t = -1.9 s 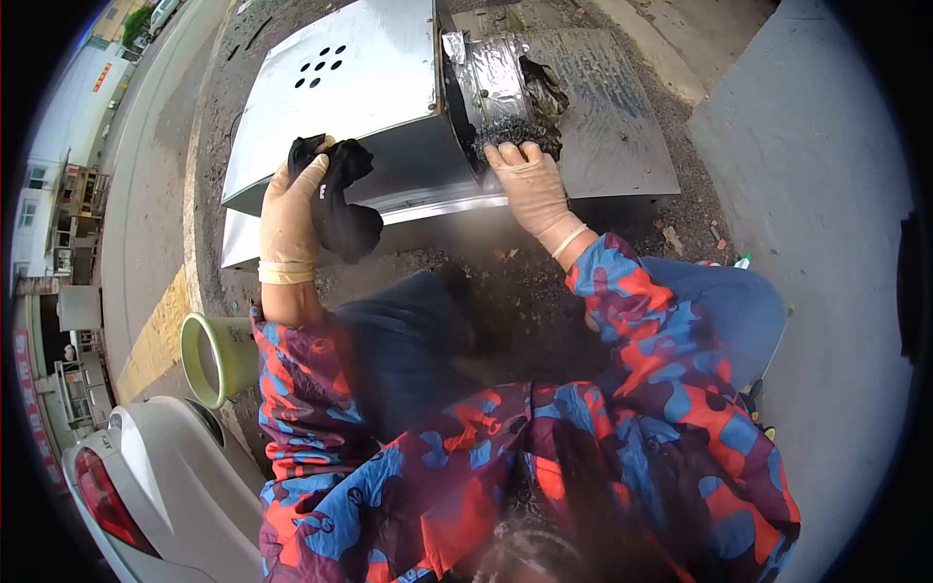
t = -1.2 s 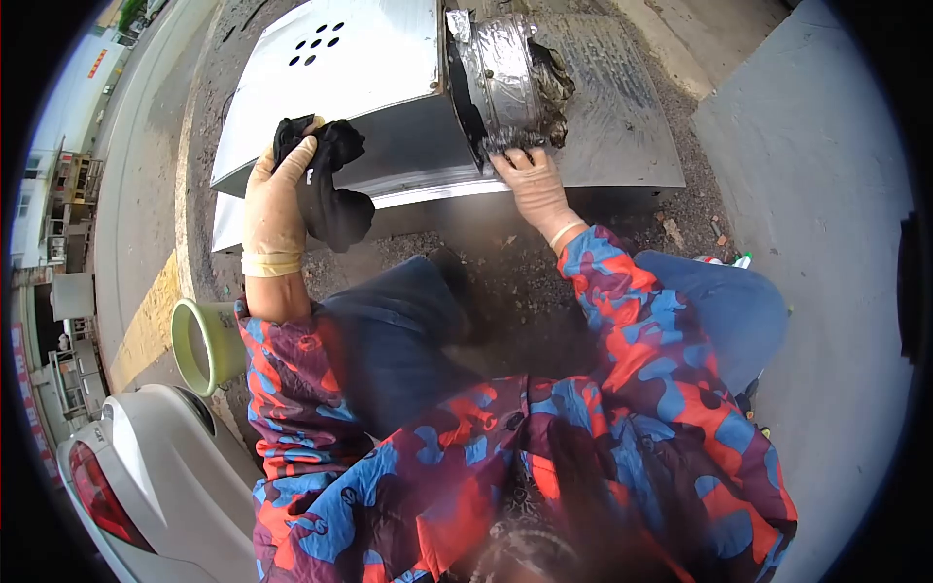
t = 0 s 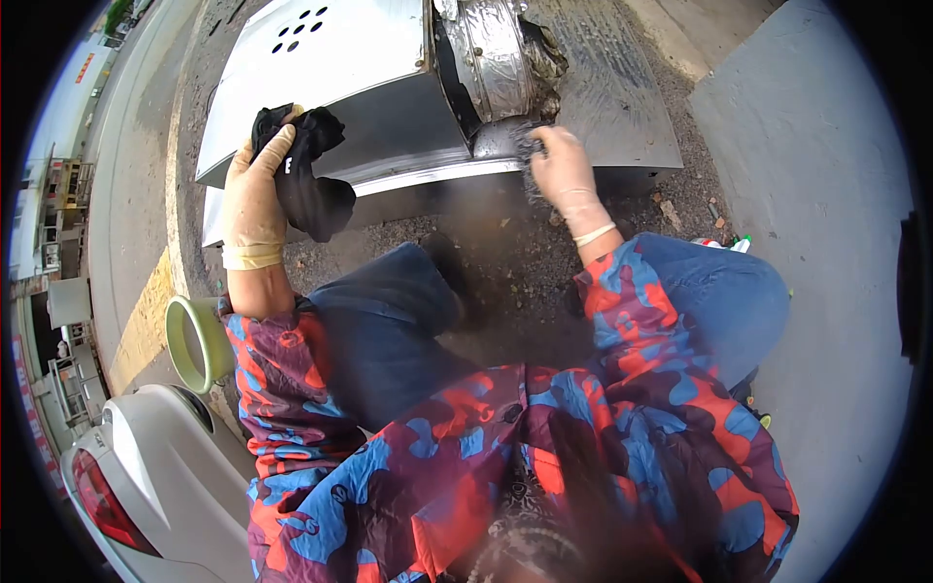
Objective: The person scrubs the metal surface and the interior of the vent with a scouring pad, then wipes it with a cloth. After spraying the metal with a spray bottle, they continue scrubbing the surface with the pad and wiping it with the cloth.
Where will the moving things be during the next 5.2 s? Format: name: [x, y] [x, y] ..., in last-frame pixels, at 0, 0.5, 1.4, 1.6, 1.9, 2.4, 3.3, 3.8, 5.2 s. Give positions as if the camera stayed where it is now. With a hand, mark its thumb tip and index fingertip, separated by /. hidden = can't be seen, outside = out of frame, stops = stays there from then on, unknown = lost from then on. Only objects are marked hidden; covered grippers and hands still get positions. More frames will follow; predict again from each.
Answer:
steel wool scouring pad: [531, 157] [550, 146] [474, 139] [483, 141] [502, 143] [516, 135] [489, 18] [433, 15] [526, 19]
black cloth: [308, 166] [312, 159] [329, 157] [322, 160] [331, 159] [341, 155] [326, 143] [314, 140] [333, 100]
left hand: [287, 127]/[293, 112] [293, 118]/[300, 101] [313, 113]/[317, 99] [307, 116]/[312, 102] [318, 114]/[326, 100] [331, 110]/[335, 97] [312, 109]/[320, 95] [299, 108]/[308, 91] [324, 80]/[322, 69]
right hand: [541, 152]/[532, 133] [558, 145]/[553, 145] [515, 112]/[511, 117] [527, 107]/[518, 106] [527, 116]/[532, 108] [537, 116]/[547, 105] outside [459, 7]/outside outside

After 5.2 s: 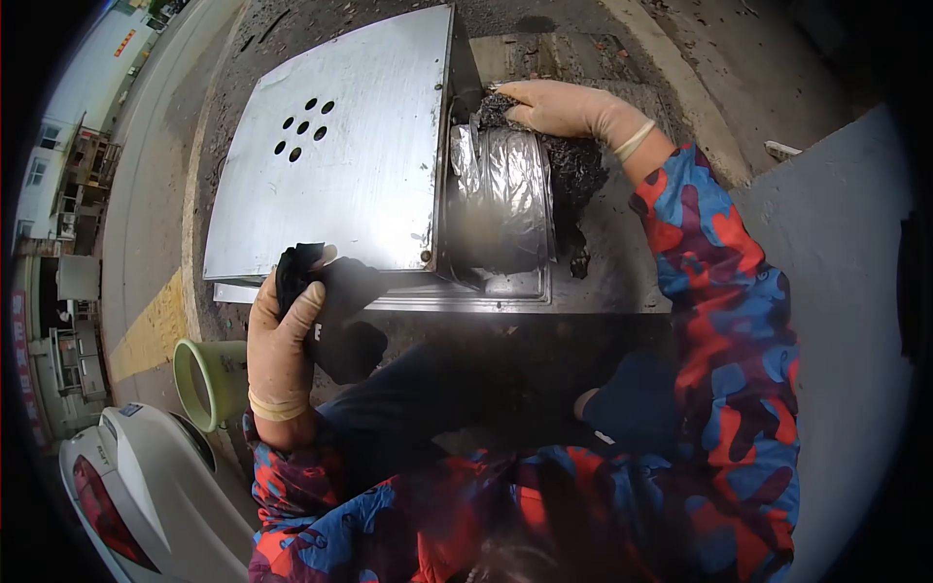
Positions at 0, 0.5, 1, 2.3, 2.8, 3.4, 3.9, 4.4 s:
steel wool scouring pad: [561, 150] [568, 102] [562, 155] [635, 204] [610, 154] [609, 161] [634, 229] [615, 194]
right hand: [508, 115]/[493, 94] [523, 79]/[516, 70] [508, 140]/[498, 128] [582, 221]/[575, 208] [564, 163]/[554, 155] [552, 146]/[549, 140] [580, 239]/[568, 230] [563, 179]/[564, 174]

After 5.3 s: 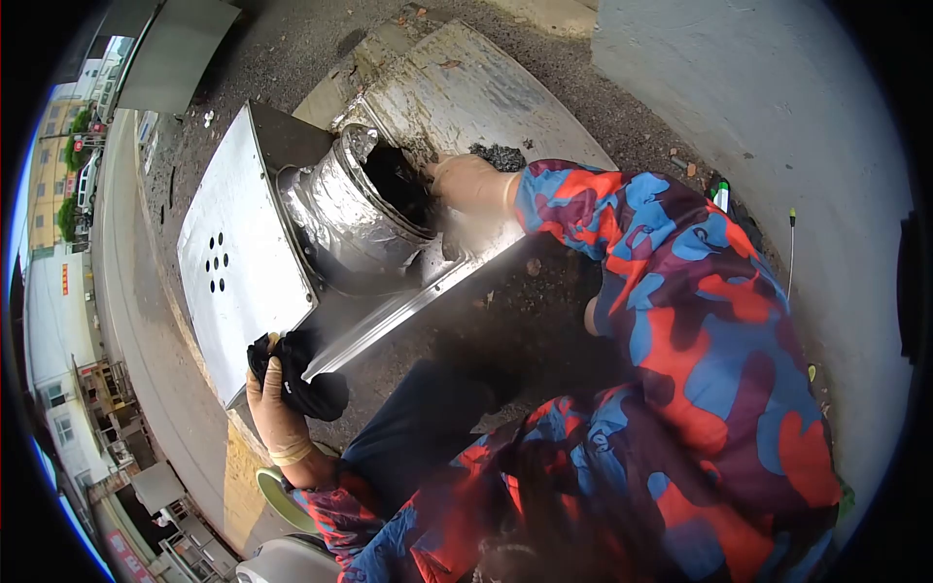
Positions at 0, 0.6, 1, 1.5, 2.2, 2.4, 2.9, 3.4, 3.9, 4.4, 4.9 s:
steel wool scouring pad: [499, 157] [497, 156] [464, 117] [477, 129] [451, 96] [461, 115] [455, 109] [449, 98] [482, 135] [414, 69] [428, 49]
black cloth: [297, 375] [298, 371] [298, 372] [294, 375] [297, 372] [295, 371] [294, 369] [294, 368] [296, 368] [290, 365] [281, 366]
left hand: [273, 360]/[269, 341] [273, 356]/[271, 336] [274, 358]/[270, 339] [268, 365]/[261, 345] [271, 365]/[268, 346] [269, 362]/[265, 344] [271, 355]/[266, 339] [270, 355]/[268, 339] [270, 359]/[264, 344] [262, 358]/[257, 350] [253, 361]/[249, 349]
right hand: [449, 194]/[440, 185] [441, 188]/[436, 185] [411, 132]/[404, 128] [423, 156]/[422, 146] [408, 115]/[404, 113] [411, 147]/[407, 145] [400, 133]/[399, 125] [402, 117]/[399, 116] [433, 169]/[428, 167] [367, 85]/[364, 86] [392, 59]/[389, 58]

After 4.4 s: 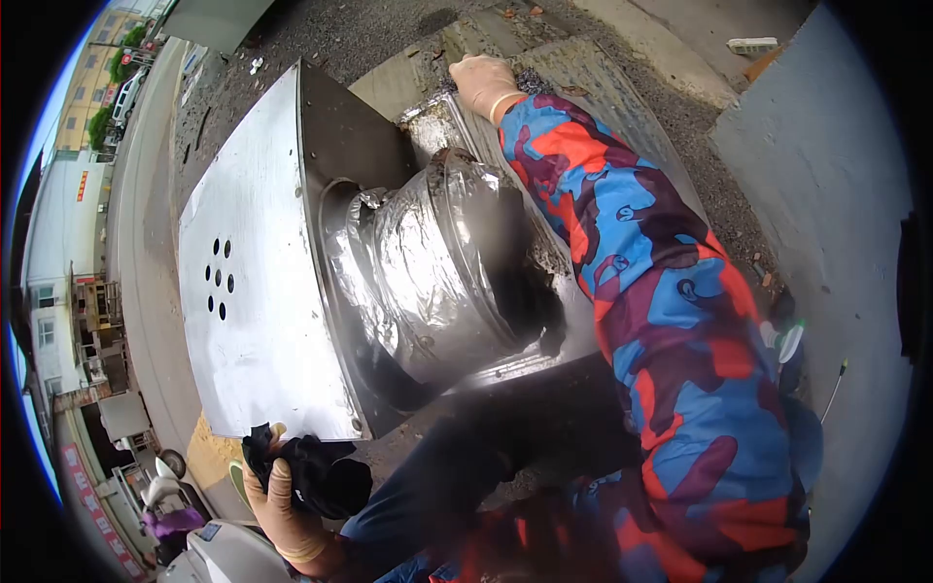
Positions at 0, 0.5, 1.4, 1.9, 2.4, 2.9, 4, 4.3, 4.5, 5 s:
steel wool scouring pad: [526, 80] [551, 61] [530, 76] [468, 89] [523, 107] [500, 97] [601, 47] [631, 82] [567, 37] [606, 70]
black cloth: [312, 469] [299, 468] [269, 446] [268, 442] [270, 438] [269, 436] [269, 433] stops
left hand: [276, 463]/[265, 433] [263, 461]/[254, 429] [240, 436]/[239, 411] [246, 441]/[235, 420] [246, 432]/[234, 414] [240, 430]/[228, 410] [244, 424]/[235, 405] [246, 422]/[236, 402] stops
right hand: [462, 82]/[457, 80] [502, 58]/[497, 55] [472, 79]/[471, 79] [473, 85]/[475, 80] [456, 135]/[460, 121] [422, 125]/[427, 112] [531, 30]/[539, 22] [568, 91]/[570, 77] [564, 38]/[569, 31] [612, 77]/[618, 70]

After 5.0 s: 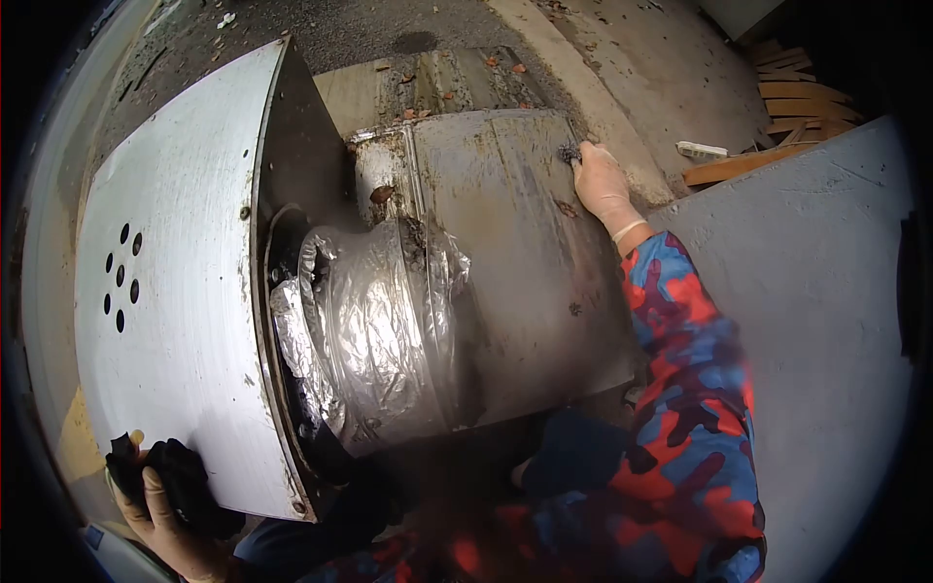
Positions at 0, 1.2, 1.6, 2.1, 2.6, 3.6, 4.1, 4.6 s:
steel wool scouring pad: [571, 153] [608, 178] [590, 132] [587, 130] [576, 132] [566, 198] [571, 198] [546, 144]
right hand: [575, 162]/[582, 157] [553, 180]/[549, 175] [545, 102]/[543, 98] [538, 100]/[540, 98] [522, 107]/[522, 105] [503, 190]/[501, 184] [513, 181]/[511, 175] [497, 129]/[494, 124]

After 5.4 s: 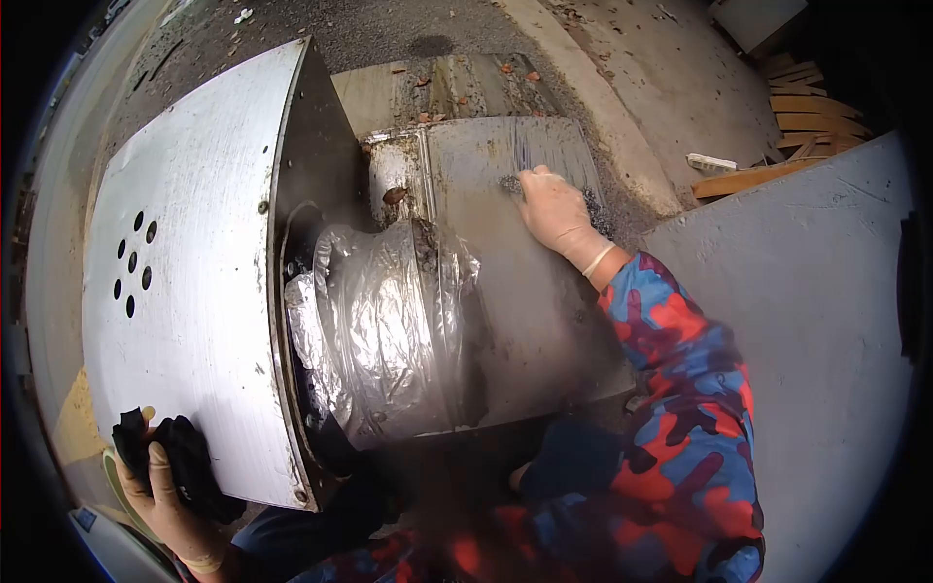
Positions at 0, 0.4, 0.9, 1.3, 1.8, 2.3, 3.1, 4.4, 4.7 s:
steel wool scouring pad: [580, 204] [522, 109] [536, 93] [545, 160] [564, 181] [567, 117] [589, 134] [583, 144] [607, 226]
right hand: [519, 192]/[528, 182] [524, 113]/[527, 107] [531, 102]/[542, 95] [542, 170]/[546, 149] [564, 190]/[568, 170] [568, 124]/[574, 114] [586, 141]/[597, 137] [574, 149]/[586, 142] [602, 234]/[613, 218]

